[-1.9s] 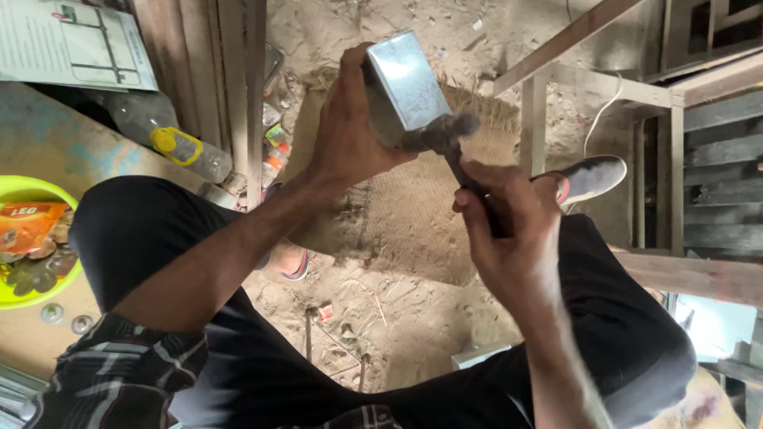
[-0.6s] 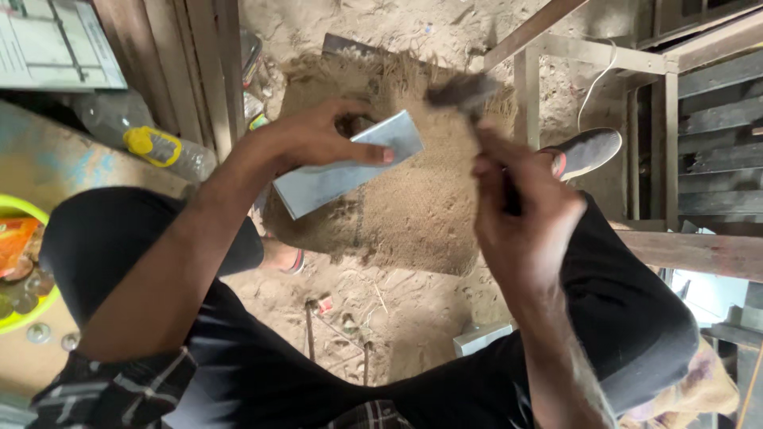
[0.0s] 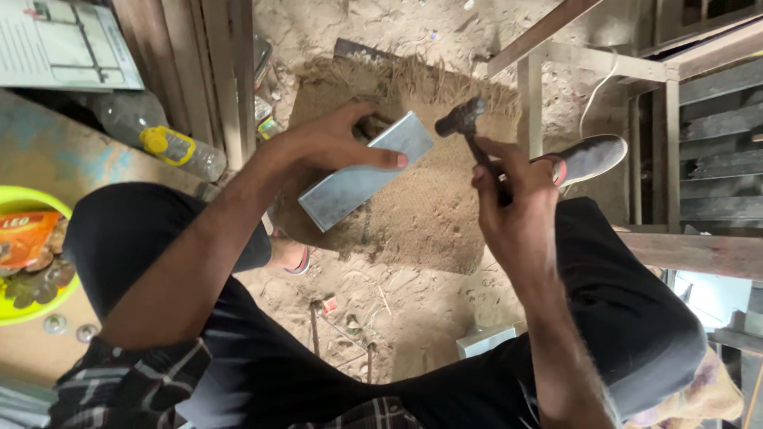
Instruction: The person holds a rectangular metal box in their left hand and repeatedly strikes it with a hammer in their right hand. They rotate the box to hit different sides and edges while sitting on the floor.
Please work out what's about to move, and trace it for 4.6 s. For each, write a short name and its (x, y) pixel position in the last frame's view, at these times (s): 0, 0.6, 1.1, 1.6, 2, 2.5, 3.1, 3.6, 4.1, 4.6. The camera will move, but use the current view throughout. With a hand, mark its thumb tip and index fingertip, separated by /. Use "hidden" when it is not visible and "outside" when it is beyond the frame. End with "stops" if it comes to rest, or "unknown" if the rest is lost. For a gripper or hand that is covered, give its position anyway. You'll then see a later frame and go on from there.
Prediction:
rectangular metal box: (364, 173) (364, 170) (358, 179) (363, 179) (368, 171) (369, 187) (403, 84) (402, 103) (414, 100) (404, 92)
ball-peen hammer: (477, 148) (538, 142) (467, 173) (429, 211) (420, 226) (482, 196) (544, 152) (532, 157) (542, 153) (565, 146)
left hand: (401, 168)/(384, 116) (400, 162)/(380, 112) (356, 175)/(365, 131) (355, 178)/(375, 137) (360, 170)/(365, 144) (383, 195)/(379, 134) (417, 141)/(367, 40) (427, 173)/(357, 51) (428, 172)/(380, 53) (422, 150)/(355, 44)
right hand: (482, 170)/(485, 144) (530, 162)/(546, 150) (464, 195)/(473, 179) (439, 236)/(430, 223) (434, 255)/(433, 231) (476, 210)/(492, 187) (541, 183)/(561, 162) (532, 187)/(553, 157) (538, 177)/(557, 153) (556, 171)/(582, 150)

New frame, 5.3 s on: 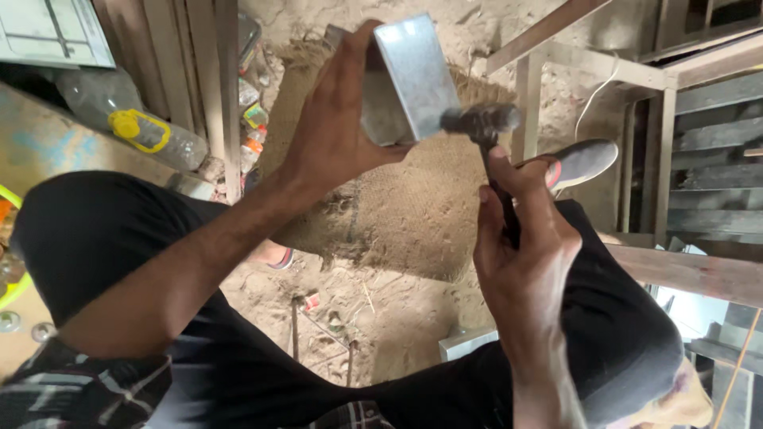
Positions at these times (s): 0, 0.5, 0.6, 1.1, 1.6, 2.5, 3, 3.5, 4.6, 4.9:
rectangular metal box: (408, 83) (406, 83) (405, 86) (400, 87) (402, 82) (402, 152) (447, 159) (450, 158) (442, 155) (438, 162)
ball-peen hammer: (491, 155) (470, 172) (458, 175) (469, 181) (527, 173) (534, 170) (526, 202) (513, 197) (560, 178) (604, 286)
left hand: (416, 148)/(378, 27) (409, 144)/(369, 22) (405, 149)/(371, 25) (407, 144)/(369, 23) (414, 145)/(371, 17) (413, 139)/(406, 74) (430, 217)/(438, 98) (433, 215)/(439, 99) (476, 161)/(444, 114) (471, 163)/(434, 112)
right hand: (491, 192)/(503, 160) (489, 200)/(487, 185) (471, 208)/(474, 185) (485, 211)/(491, 186) (514, 203)/(538, 177) (521, 194)/(549, 166) (502, 212)/(489, 189) (497, 194)/(485, 202) (548, 211)/(532, 198) (558, 260)/(574, 245)

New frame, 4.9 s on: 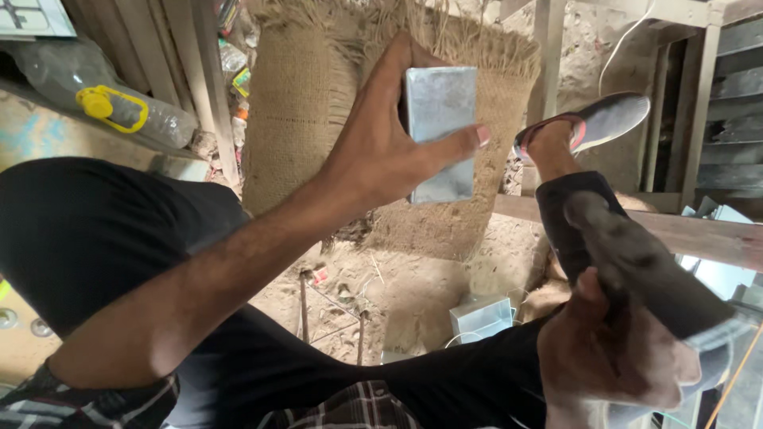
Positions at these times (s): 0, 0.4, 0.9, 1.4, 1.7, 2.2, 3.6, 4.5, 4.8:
rectangular metal box: (440, 133) (440, 125) (438, 134) (440, 128) (436, 107) (365, 157) (366, 159) (399, 164) (374, 154)
ball-peen hammer: (632, 280) (547, 224) (671, 173) (619, 152) (590, 150) (560, 135) (595, 101) (535, 108) (514, 100)
left hand: (478, 135)/(435, 72) (486, 130)/(451, 59) (435, 216)/(429, 42) (428, 199)/(426, 61) (450, 189)/(412, 11) (401, 148)/(385, 102) (394, 141)/(377, 97) (427, 160)/(395, 81) (408, 143)/(380, 94)
right hand: (579, 249)/(598, 231) (551, 226)/(579, 208) (662, 206)/(680, 163) (614, 159)/(629, 135) (588, 159)/(619, 135) (560, 142)/(568, 122) (573, 117)/(594, 93) (532, 135)/(542, 115) (534, 121)/(519, 108)

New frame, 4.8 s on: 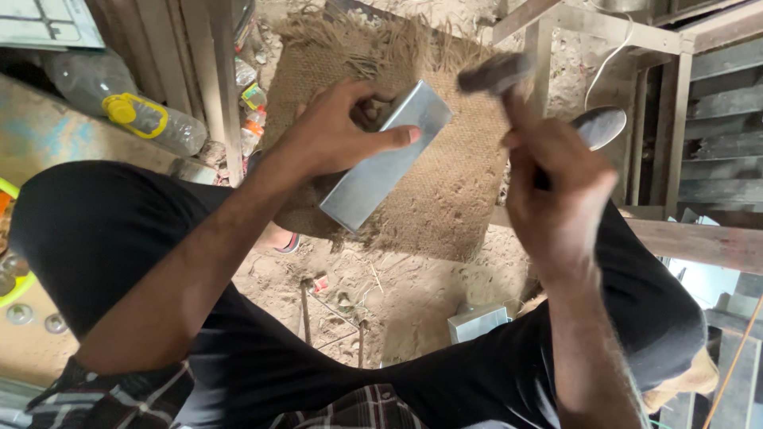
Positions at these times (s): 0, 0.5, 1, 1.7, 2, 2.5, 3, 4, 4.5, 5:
rectangular metal box: (381, 158) (386, 152) (394, 151) (400, 163) (400, 75) (385, 47) (384, 37) (386, 50) (384, 44) (403, 130)
ball-peen hammer: (513, 107) (475, 83) (474, 80) (503, 158) (538, 114) (601, 95) (506, 82) (470, 124) (486, 119) (586, 109)
left hand: (414, 147)/(387, 104) (410, 140)/(384, 95) (418, 142)/(375, 91) (431, 148)/(384, 79) (423, 134)/outside (403, 112)/outside (404, 109)/outside (400, 113)/outside (400, 109)/outside (410, 122)/(386, 37)
right hand: (530, 126)/(517, 114) (481, 109)/(470, 82) (489, 108)/(480, 91) (523, 123)/(493, 113) (541, 128)/(550, 105) (588, 128)/(582, 106) (521, 121)/(517, 95) (490, 149)/(485, 131) (507, 149)/(499, 137) (578, 140)/(594, 118)

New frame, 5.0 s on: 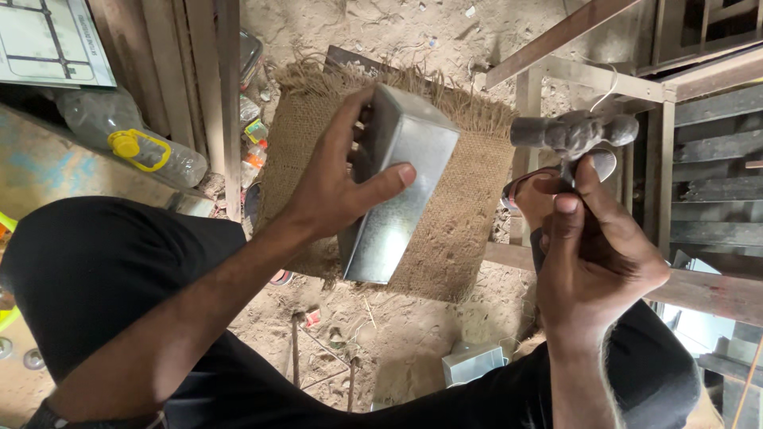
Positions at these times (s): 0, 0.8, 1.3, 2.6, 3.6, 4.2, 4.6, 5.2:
rectangular metal box: (396, 181) (394, 202) (388, 207) (376, 95) (373, 85) (372, 92) (365, 100) (375, 96)
ball-peen hammer: (571, 169) (564, 166) (557, 167) (509, 170) (496, 168) (448, 172) (462, 173) (473, 166)
left hand: (403, 176)/(381, 94) (405, 163)/(395, 136) (412, 167)/(401, 143) (391, 149)/(319, 42) (392, 147)/(323, 39) (390, 153)/(327, 41) (393, 149)/(325, 30) (398, 153)/(333, 36)
right hand: (565, 198)/(579, 178) (560, 194)/(575, 170) (555, 192)/(566, 172) (513, 184)/(521, 168) (497, 190)/(504, 177) (471, 195)/(472, 187) (483, 192)/(477, 186) (486, 171)/(478, 151)

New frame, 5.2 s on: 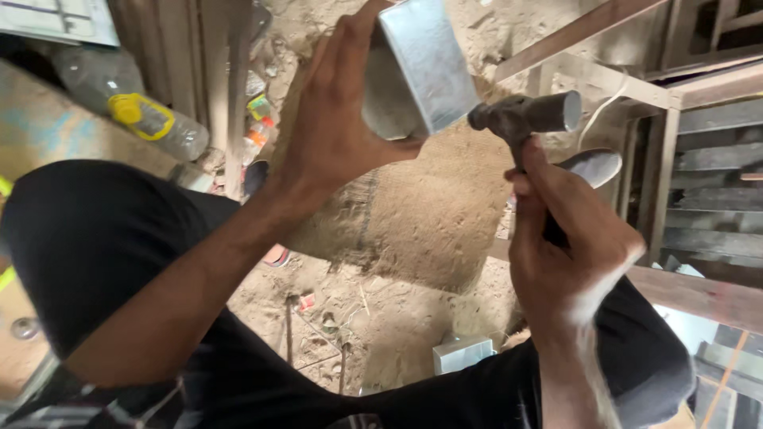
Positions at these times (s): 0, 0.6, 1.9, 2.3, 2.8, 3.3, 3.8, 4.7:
rectangular metal box: (417, 72) (419, 73) (415, 71) (421, 78) (419, 74) (400, 92) (417, 181) (443, 161)
ball-peen hammer: (522, 149) (516, 135) (750, 122) (570, 147) (532, 130) (541, 177) (593, 188) (574, 179)
left hand: (430, 135)/(386, 0) (422, 138)/(379, 14) (413, 139)/(378, 18) (418, 146)/(386, 15) (417, 143)/(388, 17) (383, 79)/(395, 51) (400, 114)/(441, 149) (434, 230)/(448, 99)
right hand: (534, 156)/(530, 133) (540, 164)/(545, 148) (679, 174)/(678, 152) (562, 171)/(572, 149) (537, 152)/(533, 151) (523, 179)/(542, 147) (554, 176)/(583, 154) (582, 173)/(559, 161)

